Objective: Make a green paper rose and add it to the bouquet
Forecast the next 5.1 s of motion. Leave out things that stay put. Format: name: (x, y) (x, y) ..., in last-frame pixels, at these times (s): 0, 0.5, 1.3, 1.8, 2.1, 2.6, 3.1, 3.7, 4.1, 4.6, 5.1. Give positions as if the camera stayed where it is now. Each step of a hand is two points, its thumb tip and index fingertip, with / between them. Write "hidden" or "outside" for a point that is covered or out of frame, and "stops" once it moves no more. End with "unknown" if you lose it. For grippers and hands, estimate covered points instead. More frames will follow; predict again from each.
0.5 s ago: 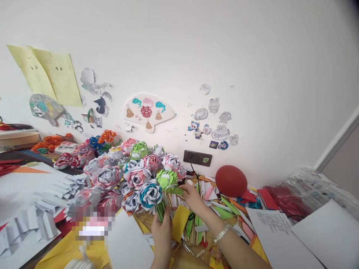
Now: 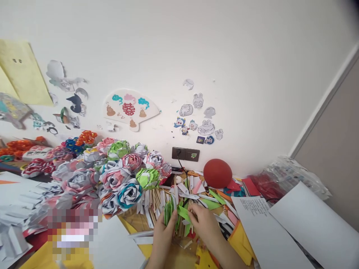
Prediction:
bundle of folded green paper strips: (161, 211) (175, 214) (182, 215) (185, 220) (187, 222) (188, 217) (189, 217) (188, 218) (182, 218) (185, 218) (185, 215)
right hand: (190, 213)/(187, 216) (189, 218)/(183, 220) (191, 216)/(191, 219) (191, 219)/(188, 200) (193, 219)/(190, 203) (198, 211)/(196, 197) (200, 205)/(202, 203) (199, 202)/(202, 206) (200, 208)/(201, 209) (203, 212)/(204, 215) (200, 220)/(197, 224)

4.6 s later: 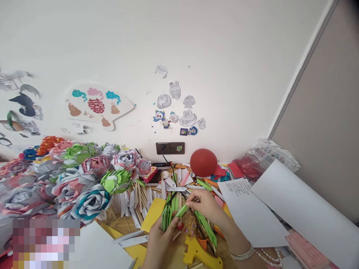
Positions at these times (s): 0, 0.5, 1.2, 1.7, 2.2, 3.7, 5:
bundle of folded green paper strips: (170, 214) (170, 211) (158, 210) (163, 214) (174, 220) (174, 231) (176, 226)
left hand: (178, 216)/(178, 215) (178, 216)/(178, 217) (164, 209)/(171, 206) (169, 210)/(172, 217) (178, 219)/(180, 242) (172, 214)/(187, 233) (177, 214)/(186, 228)
right hand: (188, 204)/(188, 207) (186, 213)/(183, 217) (171, 216)/(168, 224) (174, 214)/(170, 221) (176, 215)/(182, 211) (174, 216)/(178, 205) (180, 206)/(180, 204)

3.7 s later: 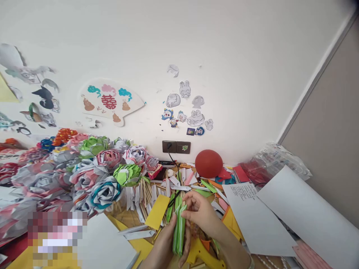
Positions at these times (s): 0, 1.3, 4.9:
bundle of folded green paper strips: (179, 228) (181, 224) (189, 206)
right hand: (180, 214)/(183, 203) (185, 205)/(185, 202) (188, 196)/(188, 196)

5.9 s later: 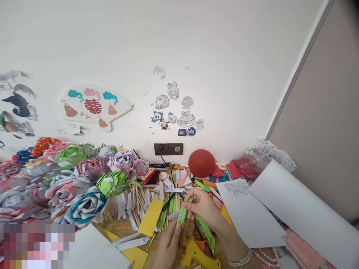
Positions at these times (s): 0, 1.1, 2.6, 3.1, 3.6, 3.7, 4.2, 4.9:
bundle of folded green paper strips: (183, 214) (176, 213) (137, 212) (142, 206) (150, 214) (156, 213) (194, 201) (197, 201)
thin thread: hidden hidden hidden (184, 214) (258, 234) (239, 222) (220, 210) (200, 199)
right hand: (182, 202)/(187, 201) (182, 205)/(181, 200) (150, 238)/(151, 238) (185, 197)/(183, 204) (269, 177)/(263, 181) (229, 194)/(227, 195) (202, 202)/(196, 197) (201, 202)/(200, 202)

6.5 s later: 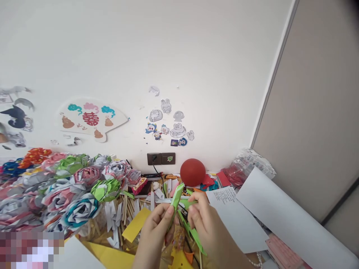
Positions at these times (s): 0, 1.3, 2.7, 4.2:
bundle of folded green paper strips: (176, 200) (185, 204) (184, 202) (178, 215)
left hand: (174, 205)/(176, 221) (180, 208)/(180, 220) (180, 210)/(179, 218) (178, 214)/(175, 228)
right hand: (193, 205)/(187, 205) (185, 215)/(194, 227) (184, 215)/(189, 232) (196, 225)/(200, 235)

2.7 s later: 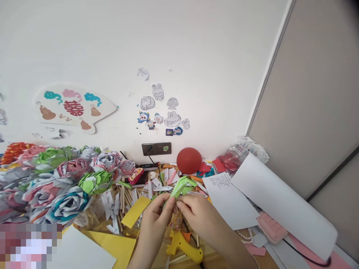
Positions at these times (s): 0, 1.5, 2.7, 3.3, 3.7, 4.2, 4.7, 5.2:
bundle of folded green paper strips: (179, 190) (173, 203) (180, 196) (172, 192) (168, 197) (177, 216) (181, 192) (178, 196)
left hand: (176, 197)/(175, 205) (173, 202)/(170, 215) (182, 199)/(179, 214) (170, 194)/(168, 207) (166, 193)/(163, 208) (174, 214)/(174, 225) (180, 198)/(178, 208) (172, 199)/(175, 214)
right hand: (180, 202)/(185, 217) (191, 210)/(195, 219) (182, 199)/(178, 197) (173, 206)/(175, 210) (170, 205)/(178, 202) (172, 231)/(179, 224) (177, 197)/(180, 197) (179, 203)/(178, 199)

